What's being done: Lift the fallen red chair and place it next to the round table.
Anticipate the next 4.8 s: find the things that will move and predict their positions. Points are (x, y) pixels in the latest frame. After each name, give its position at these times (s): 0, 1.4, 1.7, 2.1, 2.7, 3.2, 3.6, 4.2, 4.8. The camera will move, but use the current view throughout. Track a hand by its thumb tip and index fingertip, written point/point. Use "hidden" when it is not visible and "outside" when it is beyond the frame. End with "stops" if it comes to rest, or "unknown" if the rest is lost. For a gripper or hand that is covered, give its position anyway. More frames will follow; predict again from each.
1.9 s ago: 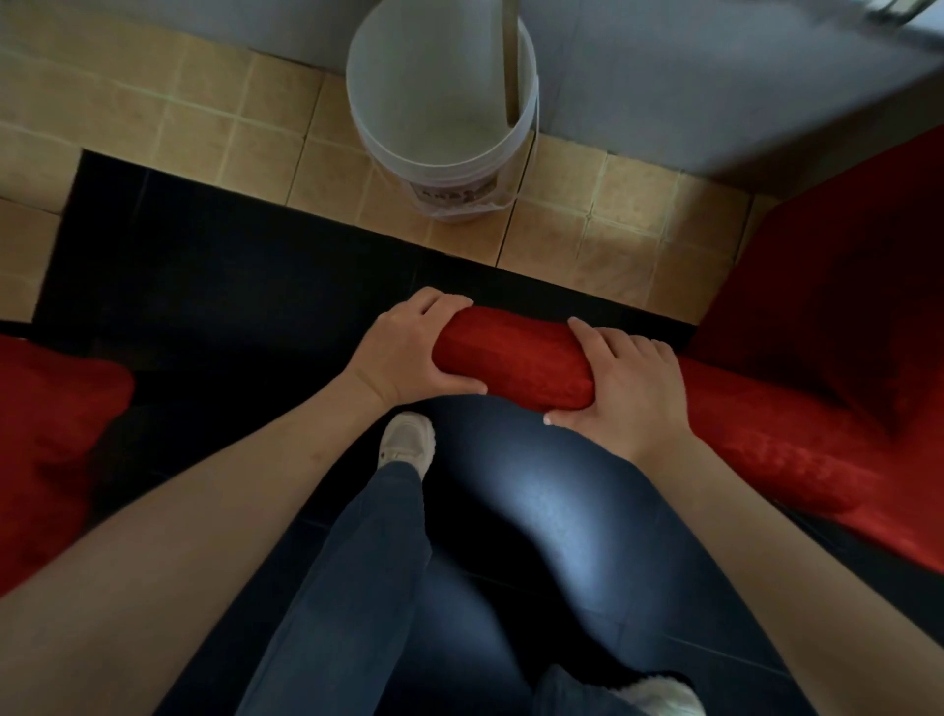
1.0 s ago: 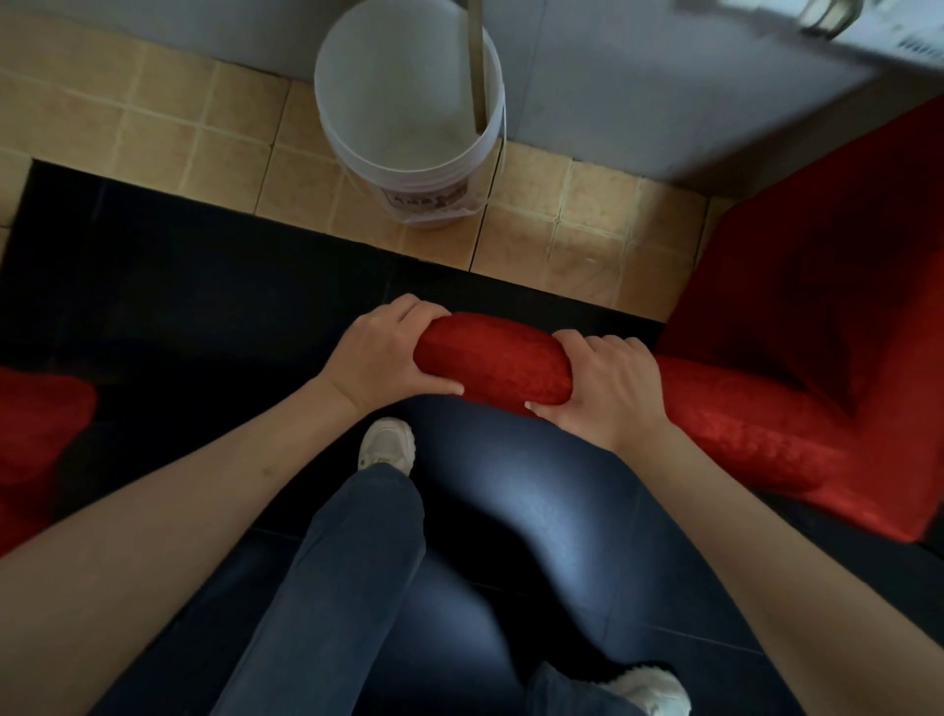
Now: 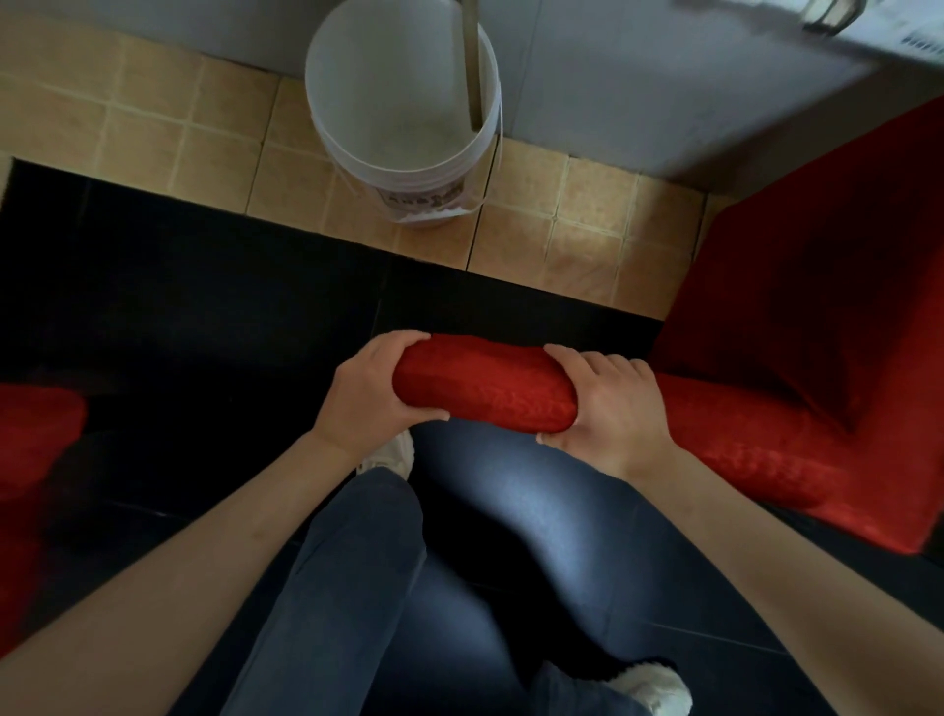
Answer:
red fabric-covered chair: (767, 413) outside hidden hidden hidden hidden hidden hidden hidden
left hand: (452, 416)/(432, 335) (670, 445)/(594, 262) outside (863, 482)/outside unknown
right hand: (531, 435)/(546, 344) (802, 477)/(881, 396) outside outside unknown

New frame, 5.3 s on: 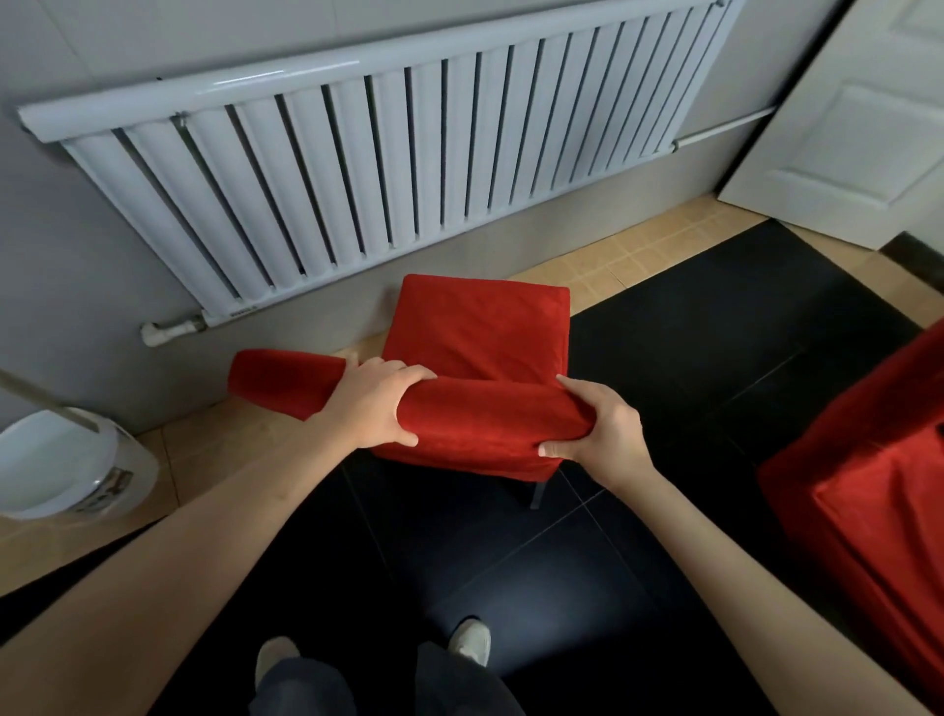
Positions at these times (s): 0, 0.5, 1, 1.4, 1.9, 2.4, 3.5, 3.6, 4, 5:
red fabric-covered chair: (460, 396) (467, 408) (425, 414) (386, 408) (367, 398) (370, 403) (473, 368) stops
left hand: (420, 440)/(433, 372) (442, 467)/(461, 404) (346, 467)/(380, 409) (252, 449)/(299, 397) (192, 422)/(245, 377) (199, 451)/(265, 390) (606, 520)/(652, 461) (635, 515)/(680, 462) (755, 451)/(801, 416) (909, 297)/outside
right hand: (533, 454)/(557, 377) (552, 509)/(577, 436) (446, 530)/(487, 461) (326, 522)/(389, 464) (243, 503)/(317, 453) (252, 559)/(340, 469) (680, 621)/(765, 547) (707, 617)/(795, 555) (804, 559)/(904, 532) outside

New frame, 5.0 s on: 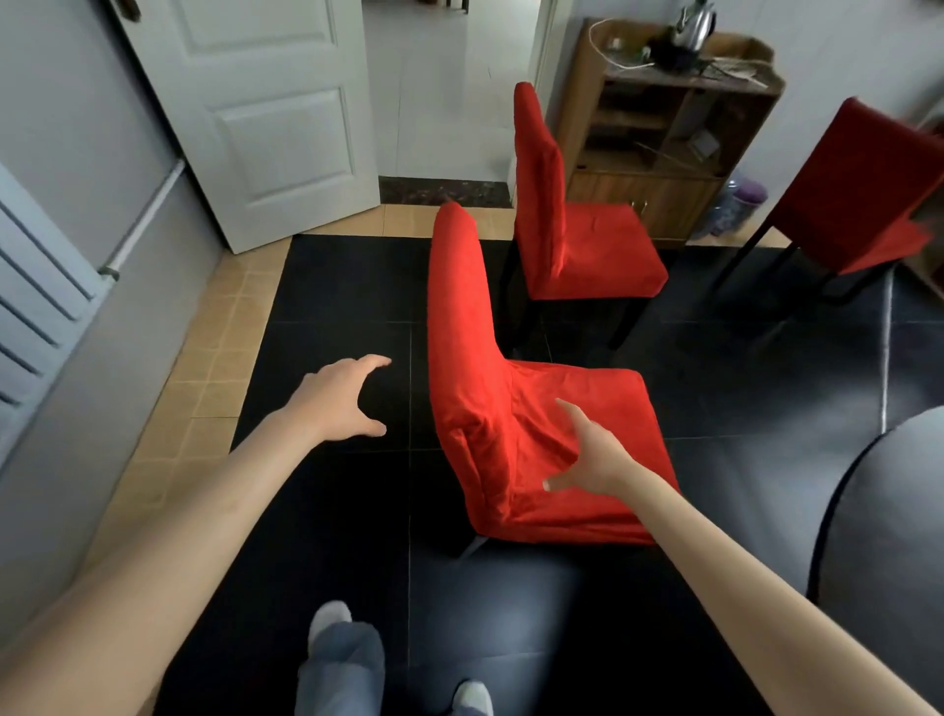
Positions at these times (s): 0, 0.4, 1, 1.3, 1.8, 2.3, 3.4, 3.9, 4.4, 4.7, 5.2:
red fabric-covered chair: (509, 413) (509, 413) (520, 423) (523, 419) (536, 427) (535, 438) (490, 450) (474, 452) (485, 457) (499, 466) (503, 489)
left hand: (387, 430)/(389, 355) (401, 317)/(422, 254) (447, 290)/(475, 255) (442, 292)/(474, 267) (473, 284)/(491, 280) (465, 284)/(486, 287) (410, 259)/(437, 272) (412, 239)/(445, 266) (430, 248)/(467, 275) (452, 260)/(489, 286) (445, 276)/(481, 302)
right hand: (542, 491)/(558, 397) (501, 370)/(553, 337) (459, 335)/(522, 314) (451, 323)/(514, 320) (444, 322)/(514, 337) (445, 318)/(498, 362) (365, 267)/(364, 318) (362, 247)/(349, 297) (380, 256)/(360, 299) (402, 269)/(382, 312) (401, 303)/(384, 353)

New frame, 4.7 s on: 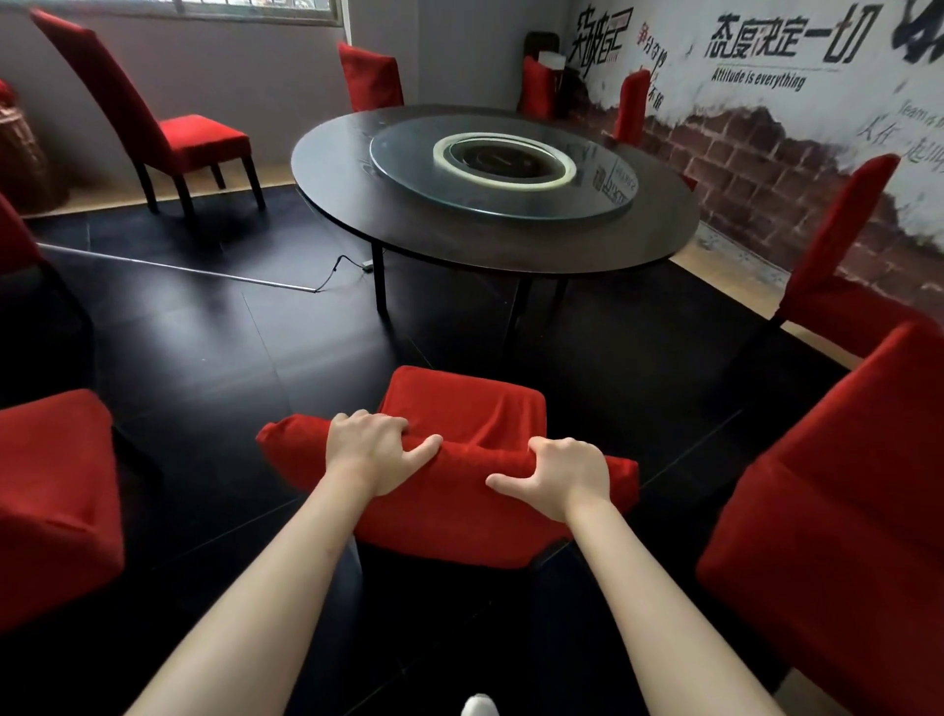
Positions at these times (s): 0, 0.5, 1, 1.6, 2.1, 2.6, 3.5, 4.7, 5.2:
red fabric-covered chair: (457, 472) (479, 456) (490, 448) (491, 453) (490, 445) (485, 399) (493, 379) (288, 417) (288, 417)
red fabric-covered chair: (56, 502) (56, 502) (56, 502) (56, 502) (56, 502) (56, 502) (56, 502) outside outside
left hand: (437, 433)/(406, 423) (477, 418)/(441, 417) (491, 406)/(452, 408) (497, 413)/(458, 414) (490, 393)/(452, 394) (481, 350)/(450, 354) (426, 308)/(396, 306) outside outside
right hand: (486, 476)/(544, 473) (527, 455)/(577, 450) (538, 441)/(587, 438) (544, 445)/(592, 442) (534, 425)/(579, 423) (522, 376)/(564, 379) (487, 343)/(511, 314) outside outside

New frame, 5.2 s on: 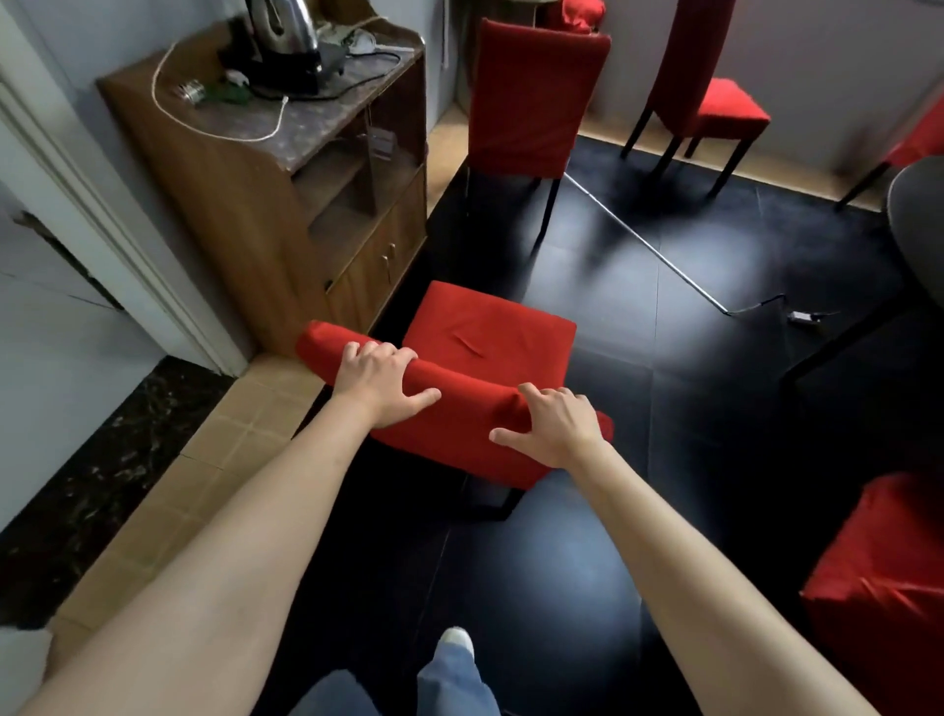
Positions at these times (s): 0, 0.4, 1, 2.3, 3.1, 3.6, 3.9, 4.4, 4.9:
red fabric-covered chair: (465, 391) (472, 389) (476, 391) (479, 437) (517, 432) (571, 430) (594, 419) (587, 412) (591, 408)
left hand: (440, 389)/(411, 353) (427, 377)/(414, 346) (423, 383)/(415, 359) (377, 404)/(397, 374) (442, 393)/(455, 366) (530, 384)/(530, 358) (567, 364)/(564, 343) (562, 358)/(558, 339) (565, 351)/(559, 332)
right hand: (489, 431)/(525, 399) (480, 416)/(525, 397) (470, 419)/(524, 413) (405, 466)/(474, 486) (474, 457)/(536, 476) (560, 444)/(615, 467) (597, 423)/(649, 451) (589, 415)/(640, 444) (590, 405)/(641, 435)

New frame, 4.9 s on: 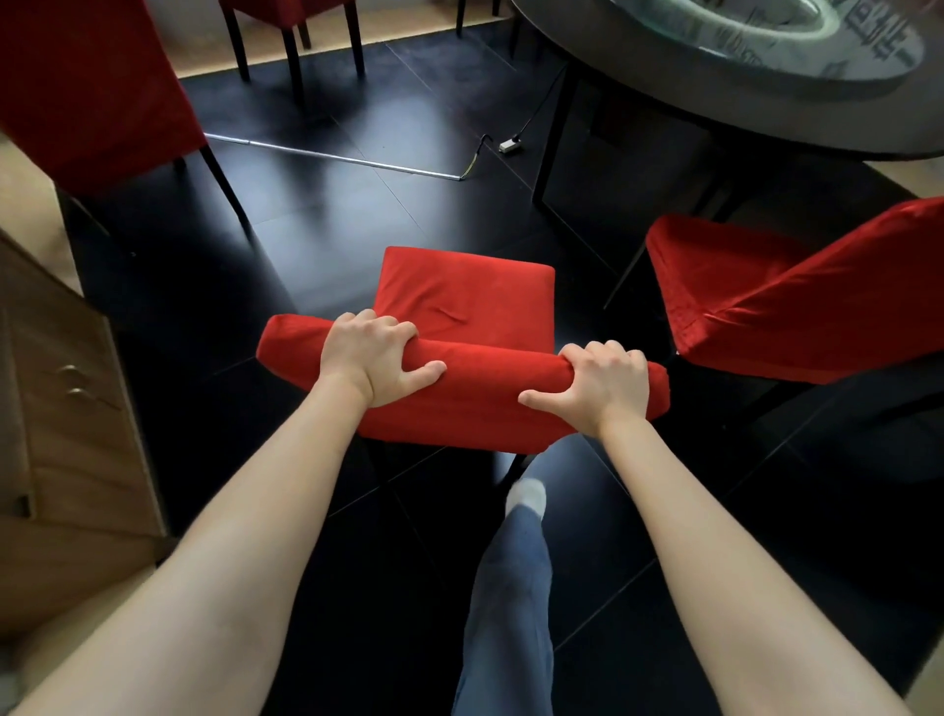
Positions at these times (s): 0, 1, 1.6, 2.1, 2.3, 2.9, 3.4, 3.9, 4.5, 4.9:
red fabric-covered chair: (465, 359) (435, 323) (414, 349) (421, 336) (442, 313) (482, 248) (495, 187) (507, 159) (522, 132) (520, 136)
left hand: (444, 359)/(407, 336) (408, 331)/(380, 311) (385, 355)/(369, 334) (390, 339)/(377, 318) (412, 314)/(396, 296) (464, 239)/(443, 230) (480, 175)/(461, 175) (493, 149)/(473, 152) (505, 122)/(486, 127) (504, 120)/(490, 122)
right hand: (518, 392)/(567, 369) (481, 365)/(537, 353) (454, 406)/(525, 404) (452, 387)/(523, 392) (472, 357)/(539, 364) (517, 280)/(571, 289) (525, 210)/(574, 229) (535, 182)/(581, 201) (545, 148)/(587, 172) (547, 151)/(588, 165)

